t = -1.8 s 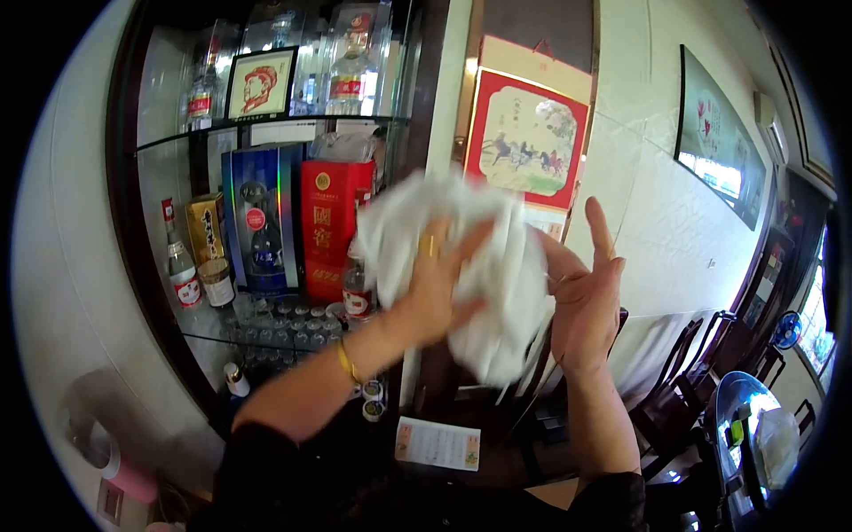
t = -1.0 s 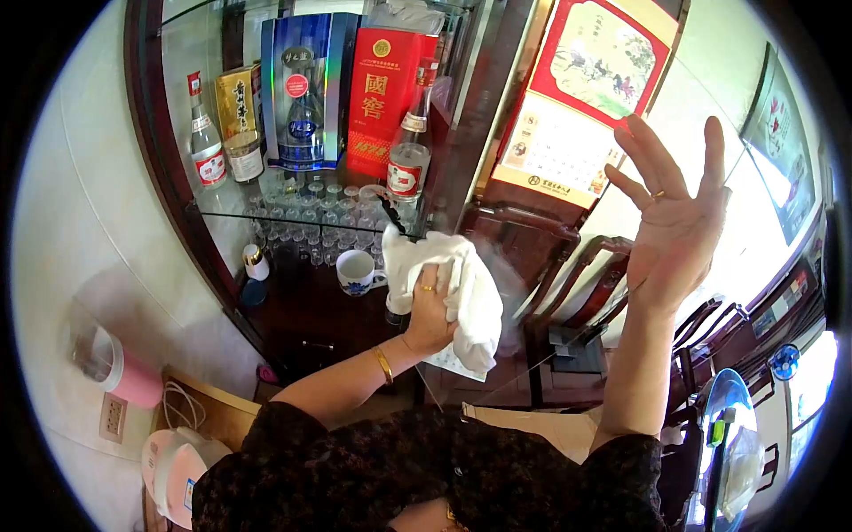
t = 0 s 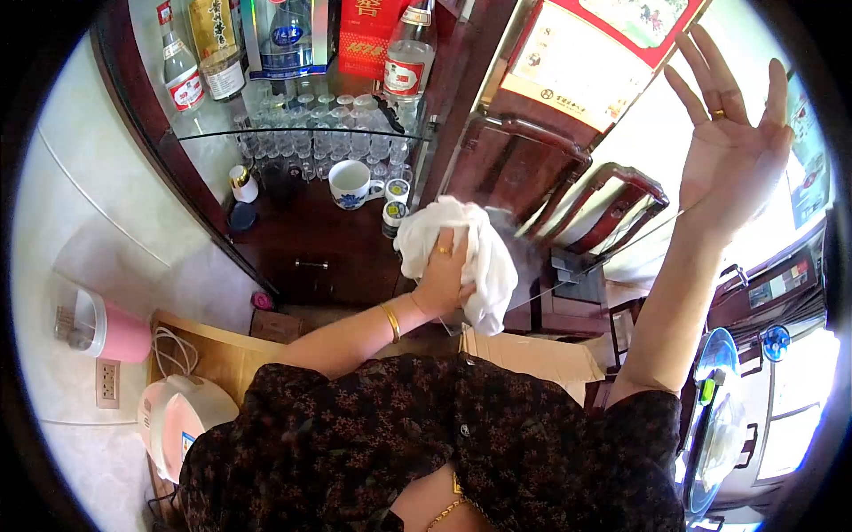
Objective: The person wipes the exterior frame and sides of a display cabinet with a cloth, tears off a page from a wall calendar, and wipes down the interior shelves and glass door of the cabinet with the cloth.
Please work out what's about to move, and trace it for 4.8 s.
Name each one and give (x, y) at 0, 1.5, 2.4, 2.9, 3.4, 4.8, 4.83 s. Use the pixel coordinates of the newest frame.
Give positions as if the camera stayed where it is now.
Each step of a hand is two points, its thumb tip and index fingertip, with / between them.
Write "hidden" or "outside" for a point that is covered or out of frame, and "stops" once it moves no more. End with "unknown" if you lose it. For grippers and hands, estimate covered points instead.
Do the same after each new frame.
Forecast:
white cloth: (469, 259) (479, 281) (690, 317) (553, 205) (641, 182) (538, 272) (543, 264)
glass cabinet door: (559, 186) (562, 191) (564, 179) (556, 161) (539, 178) (532, 181) (532, 182)
left hand: (476, 275)/(471, 226) (480, 315)/(500, 274) (567, 320)/(595, 290) (540, 304)/(536, 272) (540, 301)/(537, 272) (483, 285)/(490, 263) (482, 286)/(489, 263)
right hand: (789, 140)/(759, 63) (781, 135)/(758, 87) (688, 308)/(689, 276) (553, 227)/(555, 203) (715, 201)/(684, 165) (541, 263)/(560, 245) (549, 258)/(567, 239)

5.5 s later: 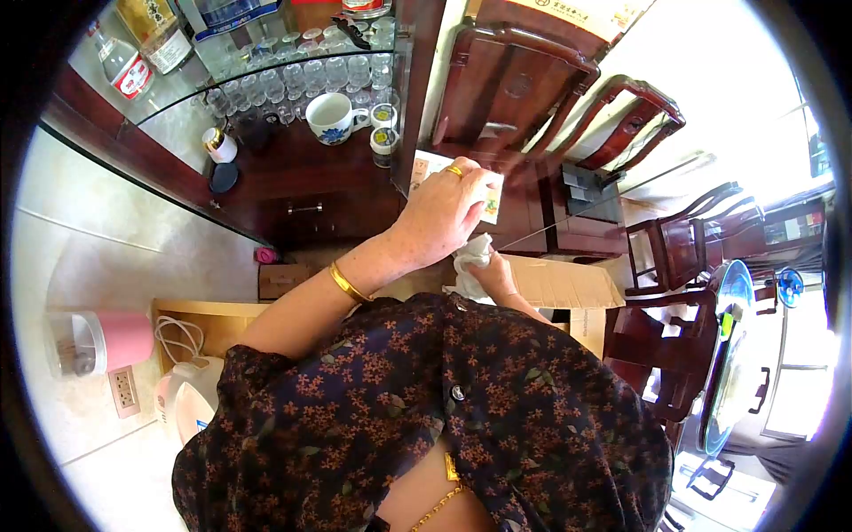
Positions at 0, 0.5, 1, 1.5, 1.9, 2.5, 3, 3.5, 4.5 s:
white cloth: (470, 265) (671, 80) (468, 124) hidden hidden (681, 259) hidden hidden hidden
glass cabinet door: (513, 113) (545, 63) outside outside outside outside hidden hidden hidden
left hand: (478, 206)/(490, 183) (519, 240)/(550, 170) (523, 232)/(553, 177) (523, 246)/(548, 182) (525, 243)/(547, 180) (539, 242)/(554, 166) unknown
right hand: (465, 264)/(477, 246) (768, 125)/(745, 88) (471, 122)/(451, 96) unknown

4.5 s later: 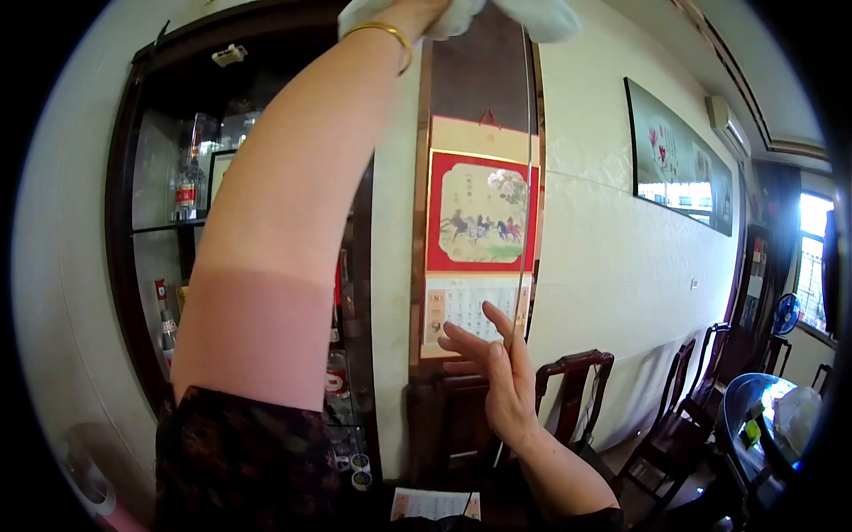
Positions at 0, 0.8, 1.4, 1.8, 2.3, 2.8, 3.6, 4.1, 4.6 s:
white cloth: (473, 13) (395, 495) (402, 526) outside outside outside (559, 446) (427, 499) (515, 414)
glass cabinet door: (453, 279) (412, 401) (405, 458) (422, 470) (422, 476) (415, 467) (433, 437) stops
left hand: outside/(477, 1) (410, 473)/(417, 460) (412, 524)/(408, 521) (400, 526)/(394, 525) outside (391, 530)/(399, 529) (448, 522)/(427, 505) (449, 520)/(430, 509) (452, 514)/(435, 504)
right hand: (500, 341)/(487, 304) (500, 334)/(491, 293) (456, 347)/(451, 299) (462, 349)/(466, 287) (452, 353)/(463, 289) (489, 367)/(490, 312) (526, 420)/(525, 391) (427, 506)/(419, 497) (528, 421)/(515, 408)

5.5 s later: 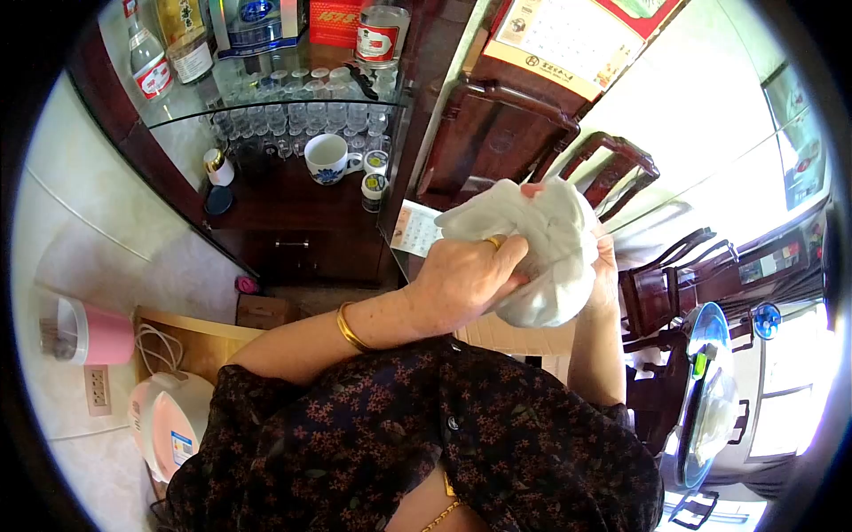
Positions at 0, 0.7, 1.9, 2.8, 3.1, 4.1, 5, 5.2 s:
white cloth: (539, 246) (541, 283) (541, 333) (504, 283) (503, 283) (500, 284) (520, 208) (600, 122)
left hand: (517, 280)/(512, 252) (519, 280)/(512, 254) (506, 396)/(574, 288) (515, 265)/(559, 184) (517, 264)/(555, 183) (511, 263)/(548, 191) (526, 196)/(523, 155) (677, 73)/(700, 52)
right hand: (553, 234)/(550, 188) (540, 267)/(540, 240) (521, 339)/(561, 304) (588, 241)/(570, 227) (587, 240)/(571, 227) (593, 236)/(574, 226) (599, 233)/(579, 223) (607, 236)/(577, 238)

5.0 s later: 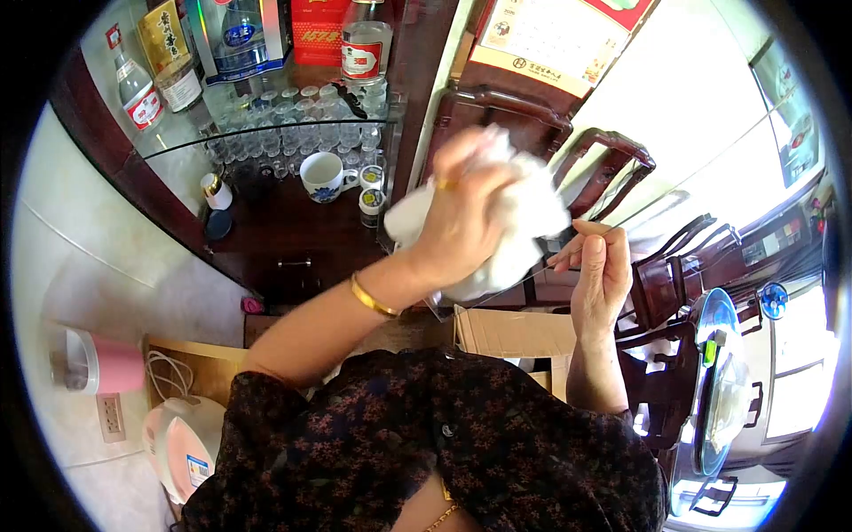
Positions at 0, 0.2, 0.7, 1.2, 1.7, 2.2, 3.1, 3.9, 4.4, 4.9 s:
white cloth: (513, 219) (585, 131) (446, 252) (508, 187) (477, 188) (468, 206) (604, 248) (512, 171) (467, 212) (452, 335)
glass cabinet door: (519, 146) (519, 165) (524, 153) (535, 150) (529, 147) (528, 144) (529, 138) (520, 136) (518, 134) (507, 122)
left hand: (519, 206)/(511, 167) (661, 72)/(683, 46) (431, 225)/(439, 204) (503, 157)/(555, 143) (493, 126)/(519, 87) (552, 207)/(598, 180) (578, 253)/(613, 211) (577, 246)/(607, 212) (574, 250)/(606, 218) (583, 242)/(622, 220)
right hand: (594, 238)/(574, 229) (602, 241)/(572, 245) (606, 232)/(577, 223) (592, 239)/(567, 237) (597, 242)/(565, 235) (599, 238)/(572, 234) (639, 213)/(631, 185) (577, 146)/(542, 120) (501, 177)/(472, 161) (408, 261)/(403, 255)

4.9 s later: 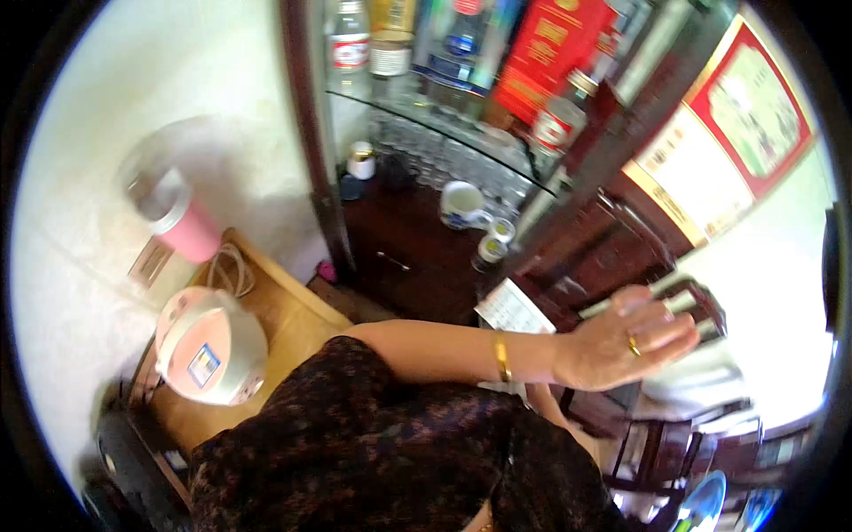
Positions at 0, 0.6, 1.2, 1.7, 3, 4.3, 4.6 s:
white cloth: (503, 390) (445, 351) outside hidden outside (302, 79) (313, 138)
glass cabinet door: (639, 239) (648, 165) (700, 82) (700, 82) hidden hidden hidden
glass cabinet door: (313, 106) (313, 106) outside outside (244, 2) (250, 50) (251, 60)
left hand: (655, 353)/(692, 342) (545, 256)/(570, 222) (328, 85)/(286, 38) (270, 104)/(254, 66) (251, 103)/(227, 73) (253, 98)/(229, 71) (251, 91)/(217, 71)
right hand: (505, 311)/(501, 305) (463, 314)/(458, 312) outside unknown

